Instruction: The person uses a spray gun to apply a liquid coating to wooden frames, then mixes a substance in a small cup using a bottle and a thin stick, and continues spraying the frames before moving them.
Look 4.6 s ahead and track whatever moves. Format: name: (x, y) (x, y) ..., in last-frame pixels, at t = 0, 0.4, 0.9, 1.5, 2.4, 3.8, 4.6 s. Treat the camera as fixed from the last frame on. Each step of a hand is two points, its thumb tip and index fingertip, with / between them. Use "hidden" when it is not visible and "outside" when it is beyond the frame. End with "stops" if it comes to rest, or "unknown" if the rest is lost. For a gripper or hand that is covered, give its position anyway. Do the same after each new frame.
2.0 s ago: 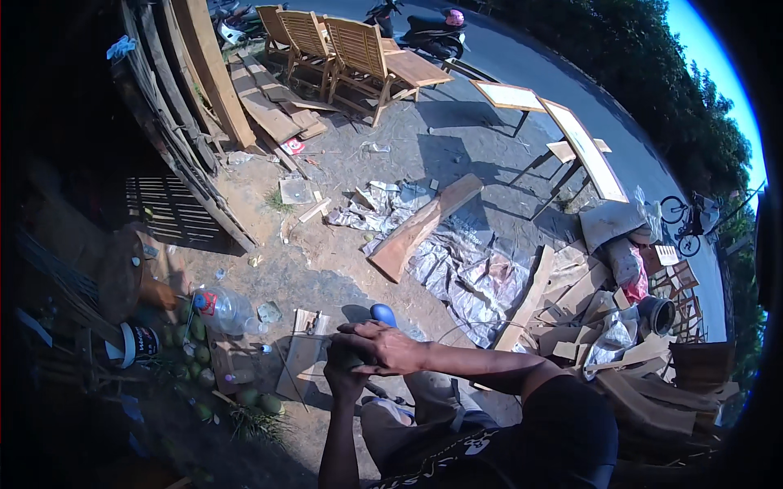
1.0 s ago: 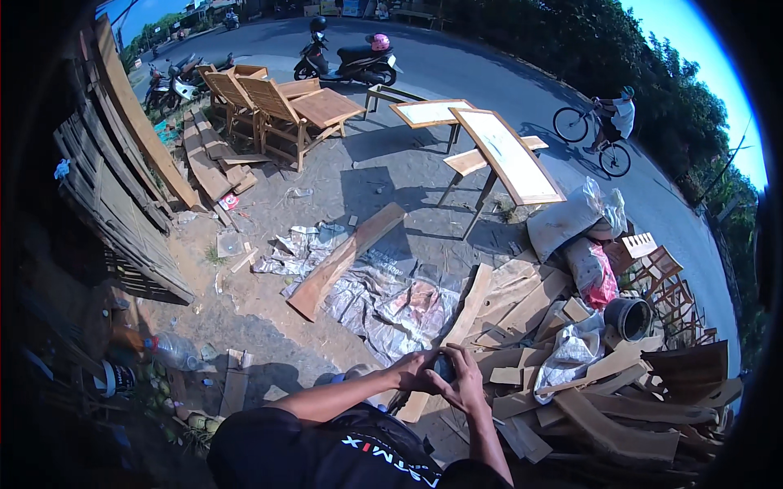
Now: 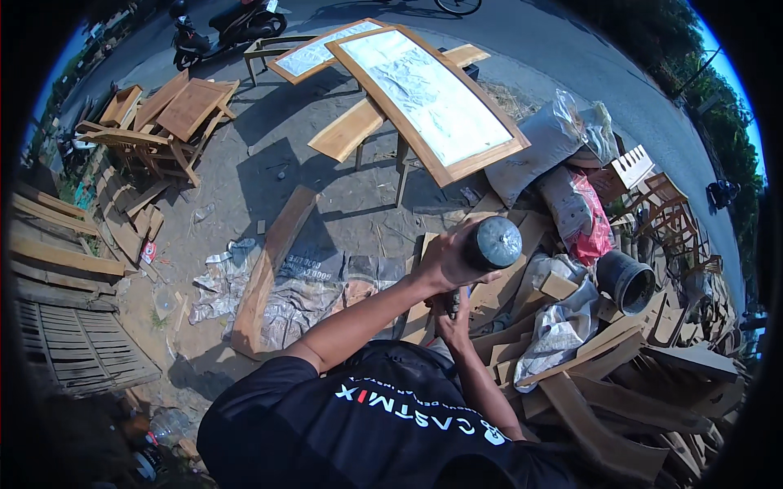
metal spray gun with paint cup: (483, 253) (546, 154) (618, 120) (611, 149) (544, 72) (436, 84) (381, 39)
red air hose: hidden (513, 246) (497, 237) (493, 255) (485, 212) (505, 160) (476, 111)
left hand: (499, 276)/(489, 218) (527, 252)/(510, 223) (447, 272)/(434, 278) (416, 260)/(411, 263) (430, 277)/(429, 289) (513, 210)/(524, 217) (520, 155)/(533, 159)
right hand: (431, 296)/(444, 280) (542, 185)/(525, 187) (620, 143)/(598, 147) (615, 173)/(595, 171) (554, 90)/(538, 101) (457, 93)/(462, 102) (392, 46)/(398, 58)

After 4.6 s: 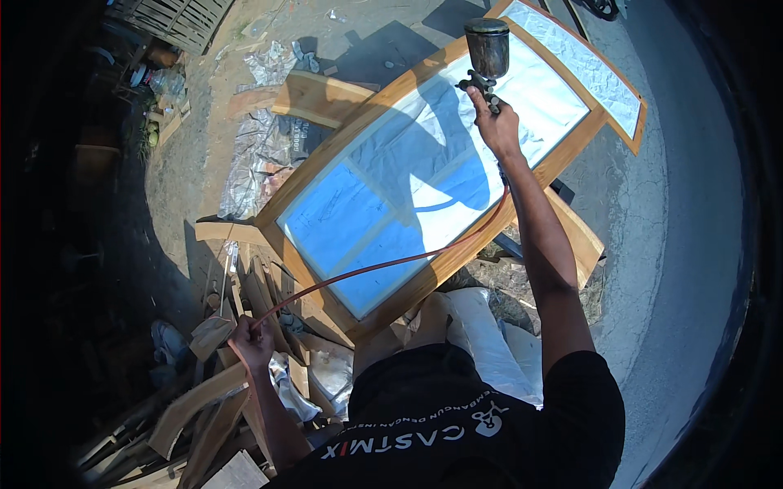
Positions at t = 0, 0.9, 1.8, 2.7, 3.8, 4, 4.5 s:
metal spray gun with paint cup: (487, 68) (547, 29) (611, 112) (526, 38) (308, 186) (284, 206) (284, 200)
red air hose: (389, 264) (449, 198) (458, 249) (444, 220) (314, 329) (302, 337) (304, 348)
left hand: (262, 318)/(255, 333) (320, 283)/(307, 296) (325, 281)/(309, 290) (318, 283)/(304, 296) (243, 356)/(240, 361) (236, 361)/(234, 366) (236, 362)/(233, 370)
right hand: (471, 90)/(480, 115) (526, 40)/(533, 55) (589, 122)/(596, 133) (508, 49)/(514, 74) (312, 221)/(334, 222) (291, 243)/(313, 241) (286, 237)/(311, 237)

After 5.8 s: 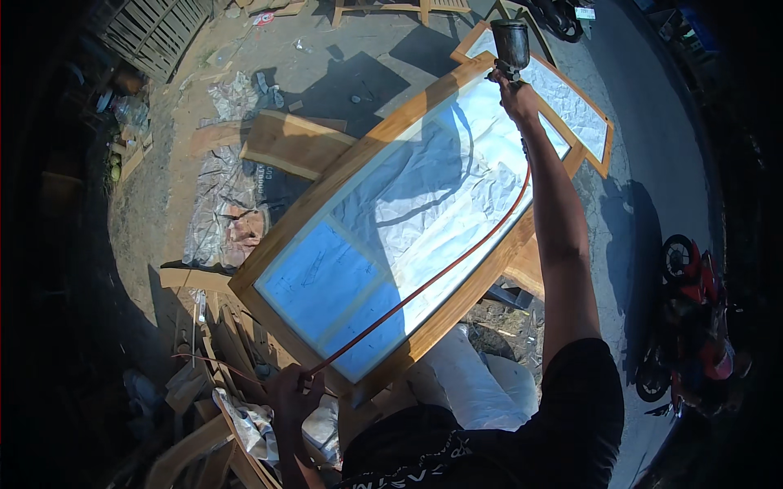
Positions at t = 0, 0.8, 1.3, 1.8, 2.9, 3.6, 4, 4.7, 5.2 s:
metal spray gun with paint cup: (510, 61) (492, 73) (334, 175) (241, 291) (399, 446) (488, 397) (436, 421) (527, 335) (531, 336)
red air hose: (434, 279) (417, 288) (325, 372) (267, 414) (318, 446) (340, 422) (352, 432) (379, 417) (393, 423)
left hand: (320, 374)/(307, 379) (287, 365)/(281, 369) (231, 397)/(227, 401) (201, 418)/(199, 421) (240, 411)/(233, 410) (247, 403)/(239, 405) (264, 408)/(256, 410) (276, 414)/(269, 419) (282, 418)/(275, 422)
right hand: (498, 74)/(496, 77) (480, 90)/(481, 105) (325, 215)/(355, 220) (243, 325)/(273, 324) (383, 469)/(391, 461) (453, 417)/(458, 403) (421, 452)/(428, 438) (504, 362)/(507, 345) (516, 361)/(507, 353)

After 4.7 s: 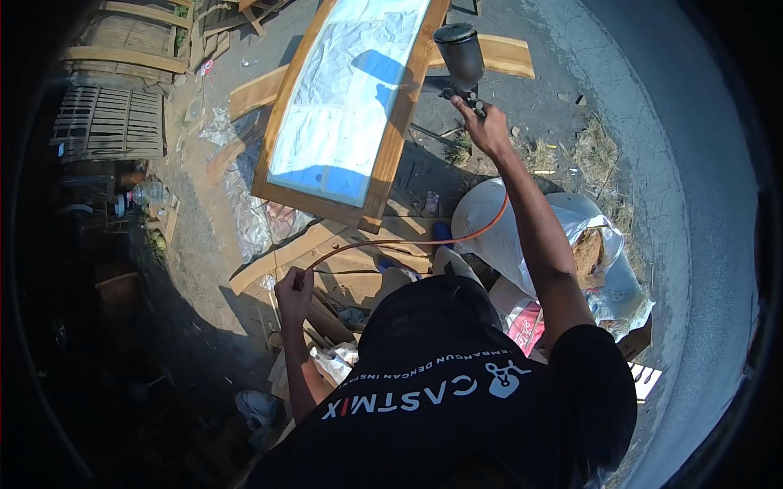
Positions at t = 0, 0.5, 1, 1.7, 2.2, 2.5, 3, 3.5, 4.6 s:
metal spray gun with paint cup: (464, 77) (460, 71) (460, 44) outside outside (469, 9) (403, 152) (273, 203) (317, 259)
red air hose: (410, 242) (416, 232) (411, 200) (434, 99) (429, 103) (424, 159) (355, 283) (276, 306) (244, 262)
left hand: (309, 270)/(306, 280) (309, 262)/(305, 270) (292, 216)/(287, 224) (318, 173)/(315, 182) (326, 168)/(321, 178) (303, 209)/(301, 217) (268, 304)/(268, 307) (221, 314)/(223, 318) (193, 234)/(192, 237)
right hand: (456, 102)/(471, 106) (456, 89)/(468, 106) (455, 66)/(468, 82) outside outside (465, 22)/(476, 42) (399, 185)/(419, 197) (275, 235)/(293, 229) (294, 265)/(309, 268)

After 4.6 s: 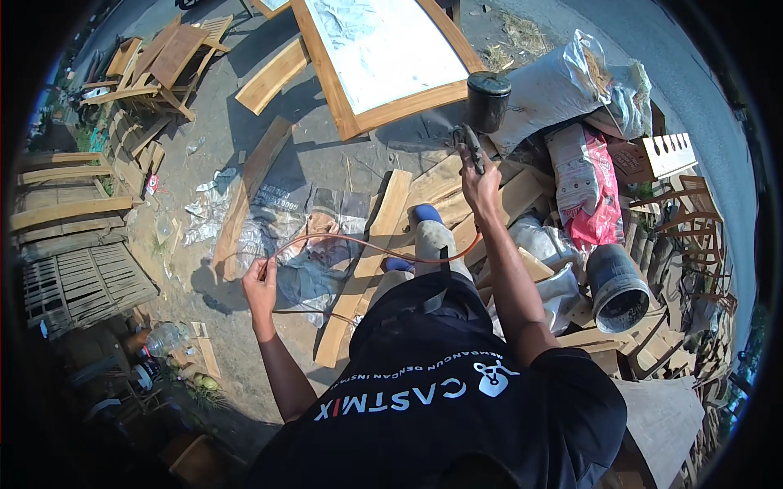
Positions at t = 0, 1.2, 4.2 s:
metal spray gun with paint cup: (481, 122) (395, 73) outside
red air hose: (367, 244) (364, 210) (186, 36)
left hand: (273, 260)/(272, 270) (297, 223)/(290, 212) unknown
right hand: (463, 148)/(468, 158) (381, 110)/(382, 121) outside

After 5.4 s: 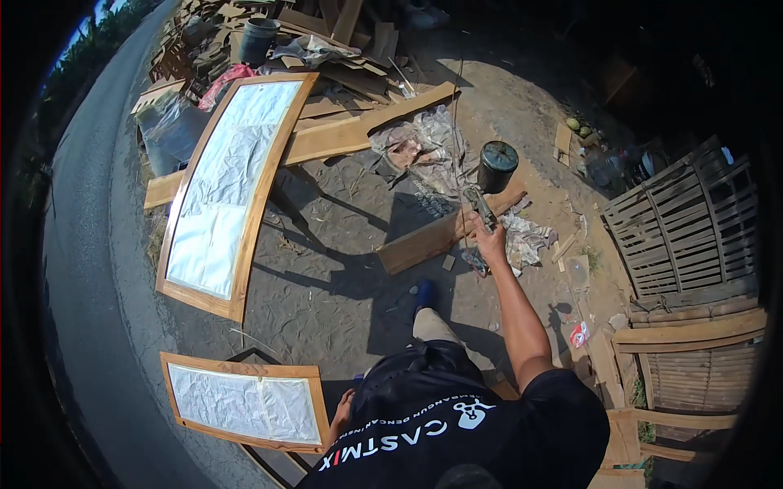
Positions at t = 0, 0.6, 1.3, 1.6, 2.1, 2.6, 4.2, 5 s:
metal spray gun with paint cup: (489, 183) (626, 76) (543, 38) (497, 50) (476, 67) (477, 72) (475, 72) hidden
red air hose: (458, 183) (561, 124) (539, 68) (501, 82) (477, 97) stops
right hand: (473, 214)/(474, 221) (621, 93)/(628, 100) (541, 52)/(540, 54) (497, 62)/(496, 62) (475, 76)/(477, 78) (478, 79)/(480, 83) (486, 79)/(491, 81) (408, 59)/(411, 62)

